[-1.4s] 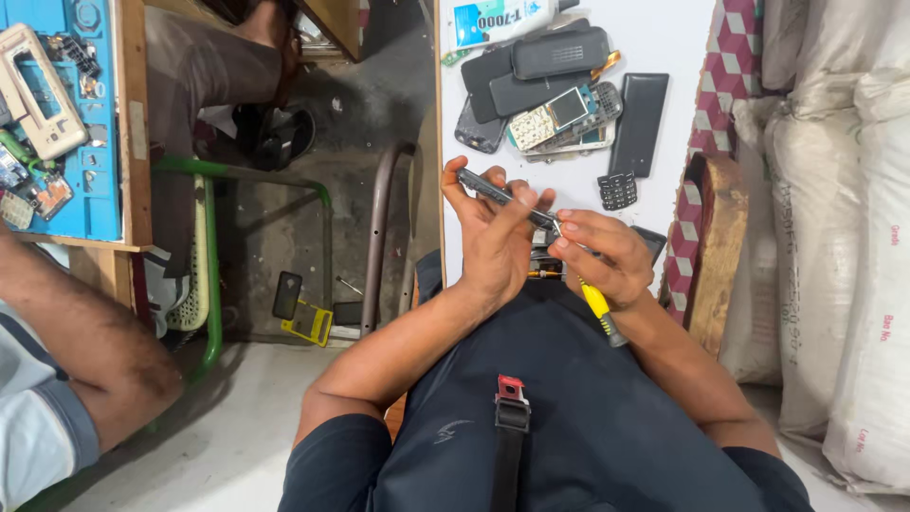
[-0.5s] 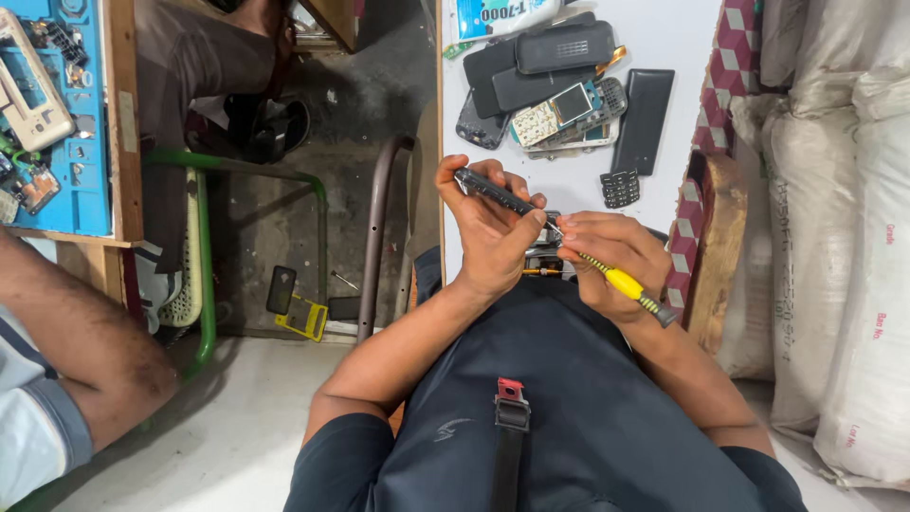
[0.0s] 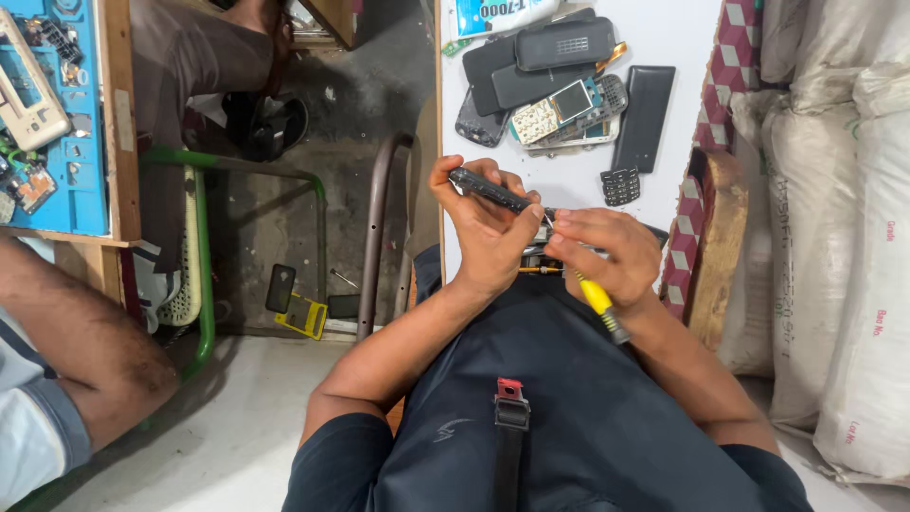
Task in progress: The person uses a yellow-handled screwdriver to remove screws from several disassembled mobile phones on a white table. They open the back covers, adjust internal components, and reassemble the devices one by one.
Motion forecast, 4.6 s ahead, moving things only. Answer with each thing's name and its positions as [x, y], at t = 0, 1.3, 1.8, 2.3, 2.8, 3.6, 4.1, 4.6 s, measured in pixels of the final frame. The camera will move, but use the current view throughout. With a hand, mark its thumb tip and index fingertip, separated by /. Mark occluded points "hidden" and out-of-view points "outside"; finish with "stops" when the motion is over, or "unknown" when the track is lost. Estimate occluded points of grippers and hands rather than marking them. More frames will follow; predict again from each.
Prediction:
yellow-handled screwdriver: [593, 294] [577, 243] [589, 204] [623, 195] [631, 205] [665, 236] [671, 250] [634, 258]
phone body with circuit board and screen: [498, 195] [519, 195] [523, 196] [503, 196] [530, 203] [549, 180] [566, 188] [572, 190]
black phone front cover with keypad: [502, 192] [529, 192] [547, 176] [580, 164] [568, 193] [593, 192] stops
left hand: [538, 213]/[466, 159] [556, 206]/[525, 150] [525, 208]/[515, 132] [490, 203]/[478, 142] [529, 218]/[516, 153] [539, 229]/[538, 154] [566, 202]/[561, 159] [569, 216]/[557, 158]
right hand: [548, 236]/[556, 239] [546, 207]/[544, 197] [556, 172]/[561, 153] [597, 158]/[602, 144] [575, 201]/[580, 170] [618, 240]/[620, 218] [634, 246]/[635, 208] [605, 237]/[602, 216]

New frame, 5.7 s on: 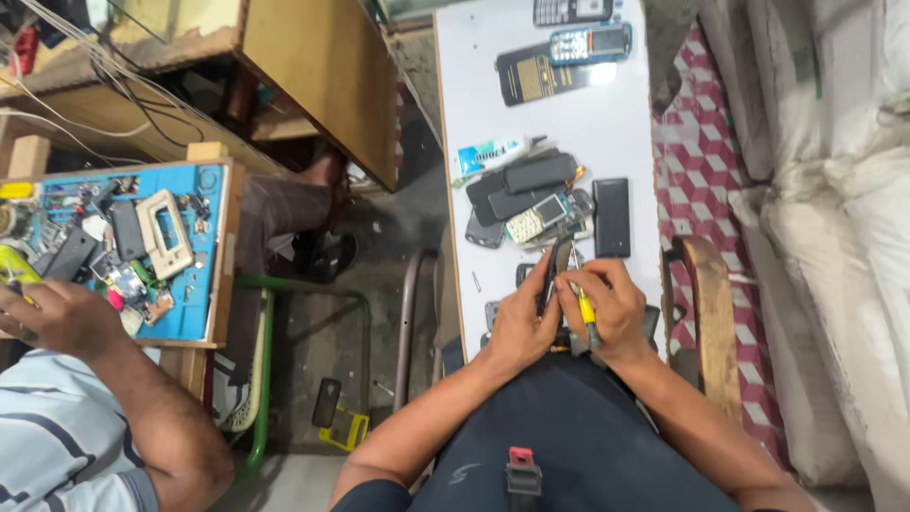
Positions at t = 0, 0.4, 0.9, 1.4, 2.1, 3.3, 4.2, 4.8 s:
yellow-handled screwdriver: [584, 303] [582, 323] [570, 331] [571, 329] [570, 323] [571, 331] [579, 323] [591, 316]
phone body with circuit board and screen: [555, 276] [534, 275] [529, 283] [525, 281] [531, 279] [524, 276] [523, 274] [532, 284]
left hand: [557, 293]/[547, 248] [536, 282]/[533, 260] [524, 285]/[528, 258] [523, 289]/[523, 253] [529, 289]/[518, 253] [523, 291]/[510, 243] [523, 292]/[511, 240] [530, 295]/[523, 244]
right hand: [561, 282]/[567, 272] [564, 307]/[563, 284] [548, 314]/[546, 299] [550, 313]/[549, 298] [555, 305]/[555, 292] [550, 306]/[548, 298] [551, 304]/[550, 295] [560, 295]/[567, 282]

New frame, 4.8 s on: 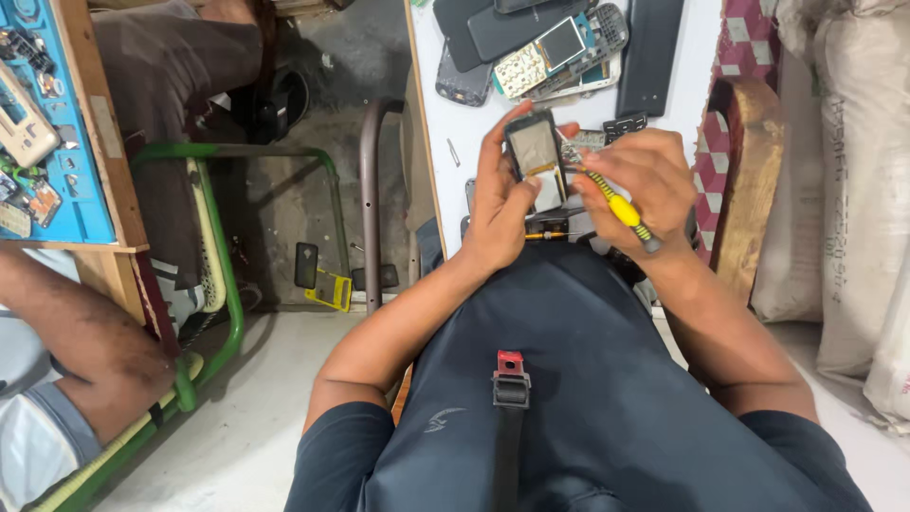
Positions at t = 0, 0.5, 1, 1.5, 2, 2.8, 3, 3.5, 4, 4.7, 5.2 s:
yellow-handled screwdriver: [619, 206] [627, 200] [637, 198] [636, 195] [639, 197] [641, 194] [640, 198] [644, 185] [654, 186] [635, 207] [659, 176]
phone body with circuit board and screen: [537, 162] [531, 169] [532, 170] [534, 173] [533, 174] [533, 174] [534, 175] [536, 179] [537, 176] [544, 178] [549, 180]
left hand: [534, 176]/[527, 101] [532, 158]/[530, 106] [533, 165]/[531, 110] [536, 166]/[538, 114] [534, 168]/[532, 113] [533, 168]/[530, 109] [534, 169]/[532, 113] [535, 173]/[537, 126] [537, 170]/[537, 119] [545, 174]/[547, 127] [551, 171]/[554, 126]
right hand: [577, 177]/[590, 161] [585, 169]/[595, 158] [589, 176]/[596, 159] [591, 174]/[595, 156] [594, 175]/[601, 162] [599, 175]/[601, 157] [596, 177]/[598, 160] [597, 172]/[594, 157] [611, 175]/[604, 159] [602, 180]/[600, 169] [622, 176]/[610, 162]

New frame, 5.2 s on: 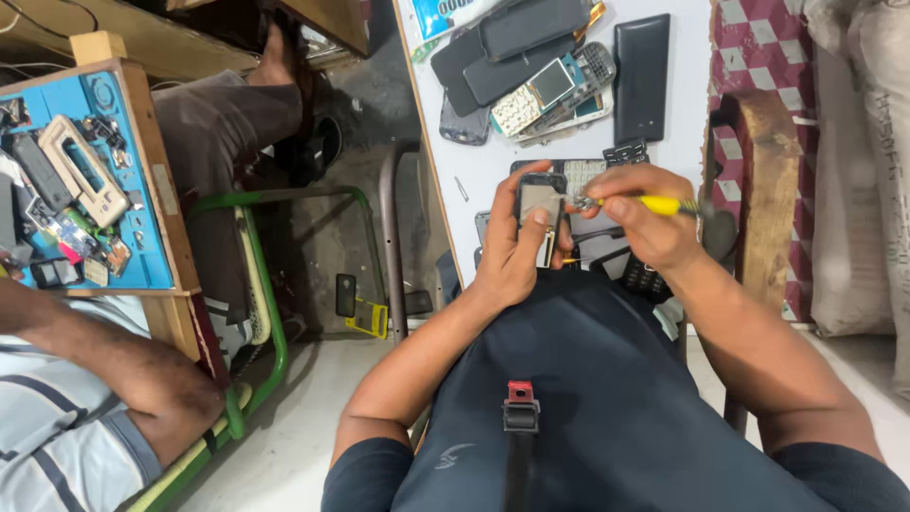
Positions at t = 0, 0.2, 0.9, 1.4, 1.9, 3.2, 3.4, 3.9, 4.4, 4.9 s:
yellow-handled screwdriver: [651, 205] [636, 218] [600, 221] [604, 216] [589, 228] [602, 215] [608, 212] [599, 210] [612, 208] [618, 227]
phone body with circuit board and screen: [540, 215] [542, 209] [557, 206] [551, 203] [551, 210] [548, 206] [554, 202] [546, 199] [545, 195] [550, 210]
left hand: [541, 207]/[543, 163] [549, 210]/[532, 152] [555, 216]/[542, 149] [553, 212]/[534, 149] [552, 206]/[531, 156] [538, 188]/[554, 174] [541, 186]/[556, 177] [545, 185]/[547, 179] [542, 203]/[544, 188] [560, 216]/[559, 187]
right hand: [613, 207]/[602, 193] [591, 203]/[599, 181] [576, 188]/[585, 181] [573, 188]/[583, 172] [566, 186]/[579, 182] [568, 191]/[578, 172] [569, 193]/[573, 175] [563, 188]/[565, 175] [572, 197]/[576, 185] [573, 207]/[580, 192]

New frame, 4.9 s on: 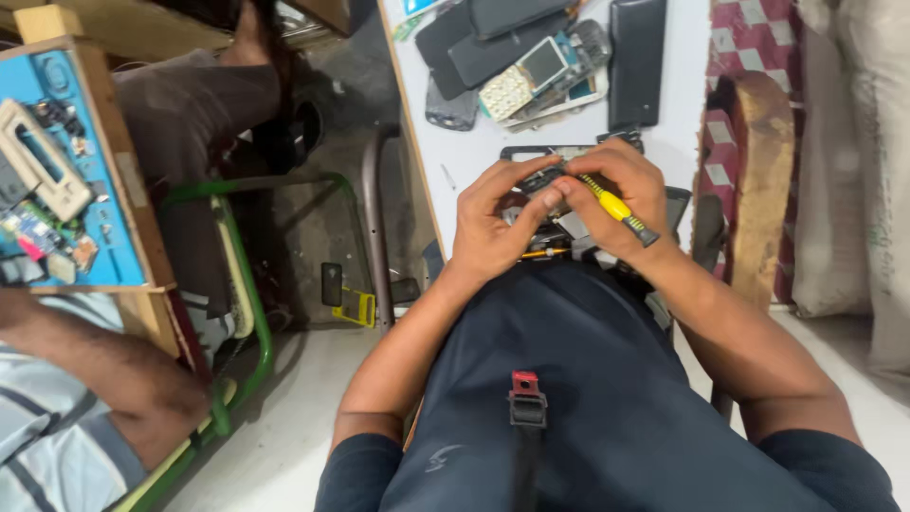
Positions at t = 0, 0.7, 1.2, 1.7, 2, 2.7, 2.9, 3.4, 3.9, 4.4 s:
yellow-handled screwdriver: [610, 203] [607, 218] [614, 226] [619, 226] [620, 225] [597, 204] [597, 207] [601, 203] [600, 218] [617, 224]
phone body with circuit board and screen: [540, 186] [540, 193] [542, 202] [541, 202] [545, 198] [533, 203] [534, 188] [492, 198] [495, 205] [530, 200]
left hand: [550, 193]/[550, 162] [533, 191]/[540, 165] [547, 205]/[546, 181] [553, 214]/[528, 174] [542, 208]/[525, 199] [525, 198]/[527, 172] [535, 198]/[525, 158] [493, 182]/[494, 147] [492, 196]/[494, 150] [526, 197]/[523, 149]
right hand: [564, 182]/[571, 167] [562, 206]/[569, 179] [562, 207]/[573, 184] [567, 200]/[582, 183] [563, 207]/[579, 182] [551, 198]/[561, 166] [545, 186]/[554, 168] [557, 192]/[556, 155] [563, 203]/[555, 182] [578, 201]/[573, 187]

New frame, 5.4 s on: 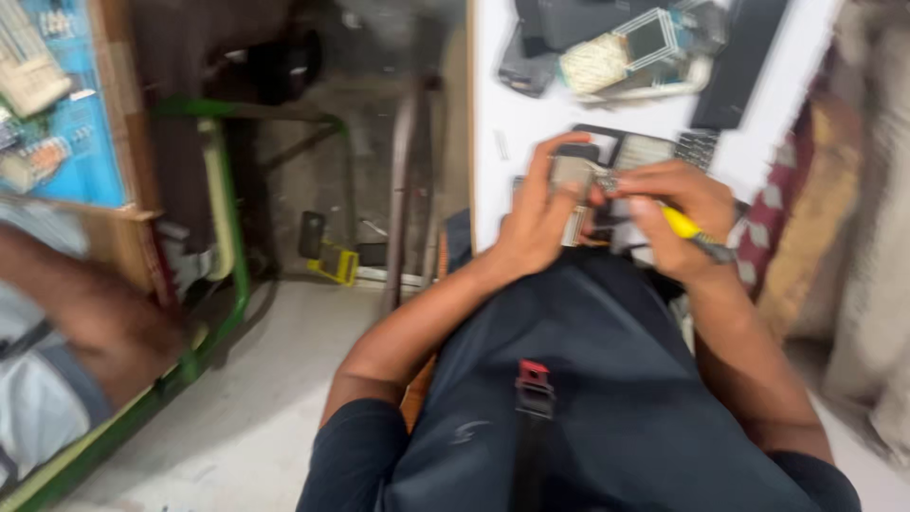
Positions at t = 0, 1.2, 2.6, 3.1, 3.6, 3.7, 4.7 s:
yellow-handled screwdriver: [675, 222] [636, 216] [602, 199] [584, 225] [675, 218] [711, 214] [655, 221]
phone body with circuit board and screen: [572, 189] [581, 182] [568, 189] [558, 191] [579, 217] [599, 219] [582, 197]
left hand: [574, 186]/[581, 139] [580, 189]/[585, 137] [564, 159]/[578, 144] [548, 156]/[564, 142] [581, 197]/[599, 171] [592, 213]/[606, 184] [590, 198]/[596, 173]
right hand: [640, 199]/[632, 185] [598, 180]/[615, 163] [581, 172]/[585, 160] [570, 202]/[566, 192] [643, 192]/[639, 170] [666, 193]/[658, 173] [614, 198]/[625, 178]

